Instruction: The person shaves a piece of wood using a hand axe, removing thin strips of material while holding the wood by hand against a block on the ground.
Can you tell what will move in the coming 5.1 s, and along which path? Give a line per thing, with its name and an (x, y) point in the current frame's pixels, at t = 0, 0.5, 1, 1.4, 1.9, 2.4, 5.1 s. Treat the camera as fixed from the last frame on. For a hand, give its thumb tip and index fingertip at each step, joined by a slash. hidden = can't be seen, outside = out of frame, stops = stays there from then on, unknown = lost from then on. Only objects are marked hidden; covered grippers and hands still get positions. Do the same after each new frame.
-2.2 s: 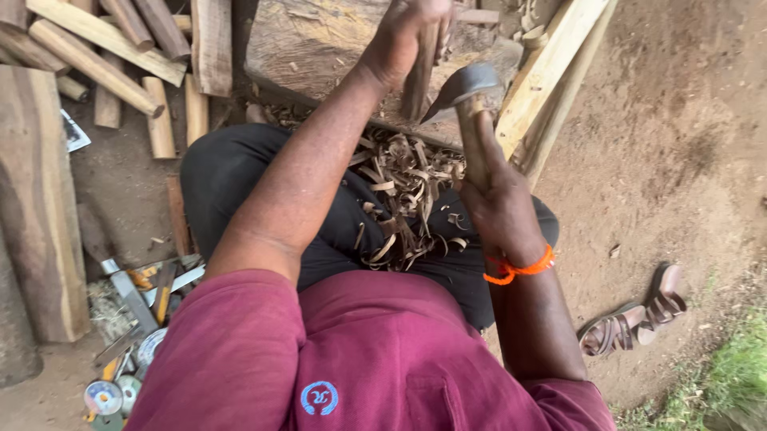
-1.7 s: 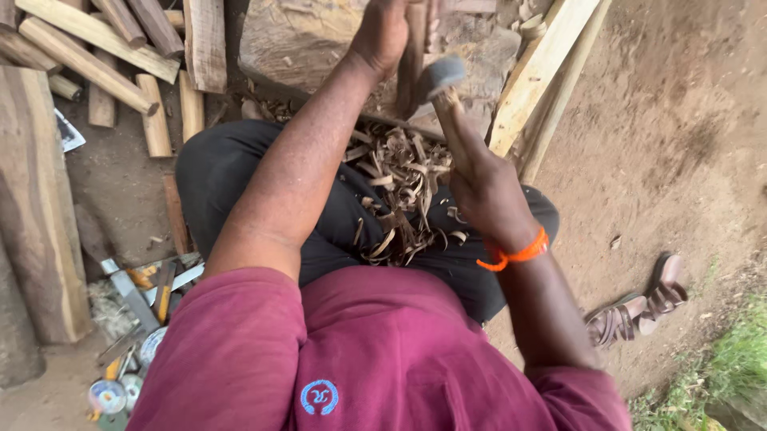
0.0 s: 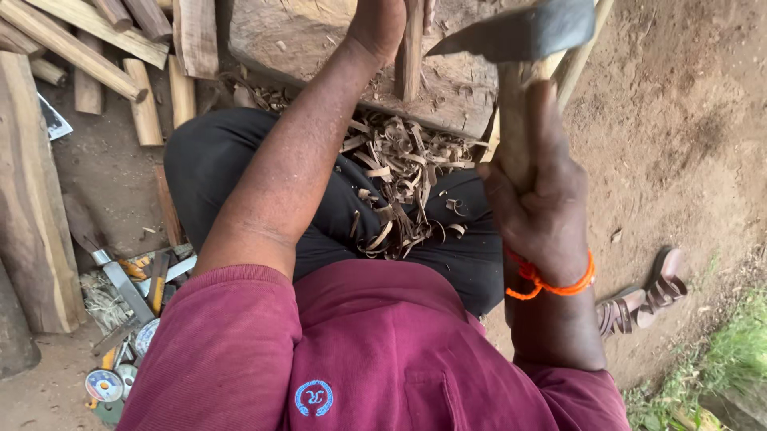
hand axe with wooden handle: (523, 96) (515, 100) (487, 100) (509, 99) (534, 82) (547, 69) (514, 90)
right hand: (483, 166)/(517, 86) (484, 166)/(517, 91) (474, 174)/(496, 94) (479, 169)/(516, 89) (499, 161)/(547, 72) (505, 151)/(572, 71) (495, 164)/(530, 82)

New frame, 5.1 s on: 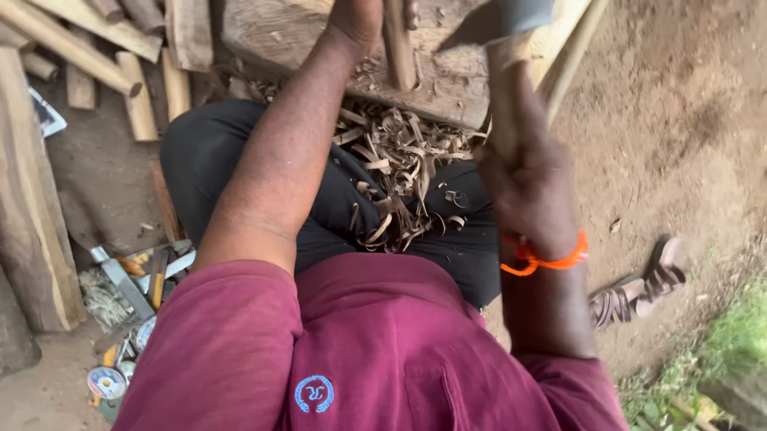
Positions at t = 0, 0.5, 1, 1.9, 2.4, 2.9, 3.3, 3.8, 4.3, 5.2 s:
hand axe with wooden handle: (508, 81) (516, 76) (511, 76) (554, 70) (509, 72) (521, 75) (530, 62) (529, 63) (529, 63) (511, 83)
right hand: (490, 157)/(523, 72) (493, 155)/(530, 70) (486, 152)/(520, 67) (506, 159)/(560, 78) (483, 150)/(503, 54) (491, 152)/(529, 60) (503, 145)/(548, 58) (490, 155)/(523, 63) (499, 148)/(548, 55) (486, 166)/(532, 77)

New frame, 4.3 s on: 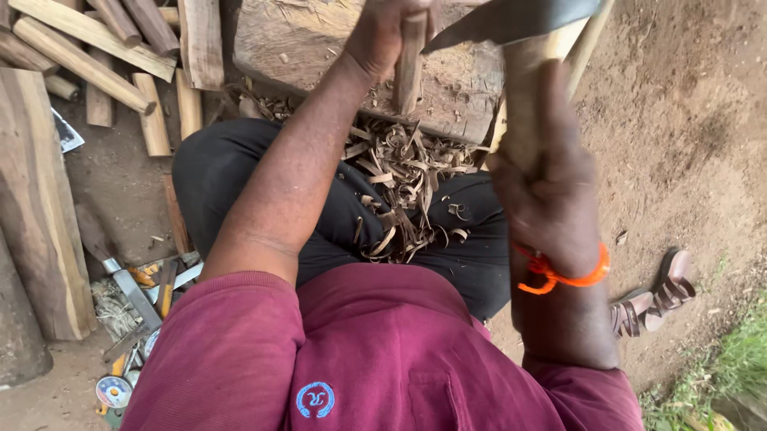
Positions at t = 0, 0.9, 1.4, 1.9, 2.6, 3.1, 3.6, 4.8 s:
hand axe with wooden handle: (527, 81) (511, 100) (518, 99) (495, 105) (537, 96) (512, 95) (529, 88) (483, 102)
right hand: (501, 162)/(546, 74) (488, 179)/(531, 94) (484, 172)/(518, 94) (482, 174)/(507, 94) (507, 173)/(564, 99) (489, 172)/(516, 95) (499, 169)/(541, 89) (476, 168)/(491, 91)

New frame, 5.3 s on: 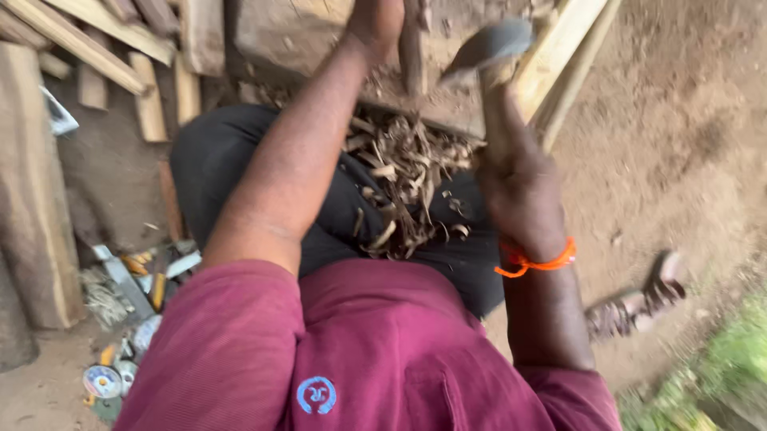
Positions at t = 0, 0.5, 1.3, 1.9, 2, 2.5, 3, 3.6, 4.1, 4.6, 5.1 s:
hand axe with wooden handle: (497, 91) (478, 98) (464, 97) (462, 85) (473, 92) (476, 85) (501, 83) (547, 74) (526, 88) (522, 99) (503, 115)
short brown wooden stick: (414, 33) (407, 33) (418, 37) (411, 35) (417, 42) (409, 40) (409, 40) (402, 40) (401, 43) (395, 39) (423, 27)
right hand: (479, 160)/(505, 84) (459, 173)/(487, 83) (462, 169)/(479, 89) (476, 155)/(498, 67) (462, 165)/(476, 84) (470, 161)/(499, 75) (486, 153)/(517, 78) (511, 157)/(565, 78) (496, 165)/(538, 91) (488, 165)/(524, 81) (486, 169)/(521, 101)

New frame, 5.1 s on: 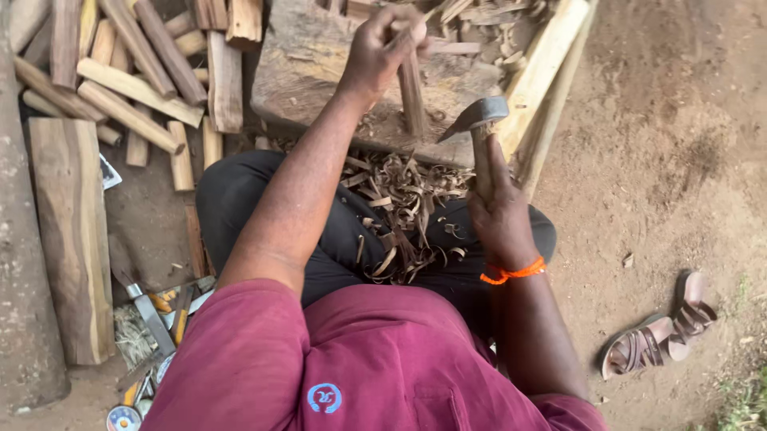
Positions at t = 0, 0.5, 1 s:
hand axe with wooden handle: (483, 146) (510, 139) (486, 120)
short brown wooden stick: (410, 81) (390, 40) (51, 74)
left hand: (413, 34)/(415, 25) (397, 38)/(396, 46) (33, 41)/(27, 46)
right hand: (475, 195)/(497, 133) (494, 185)/(517, 122) (474, 171)/(501, 106)

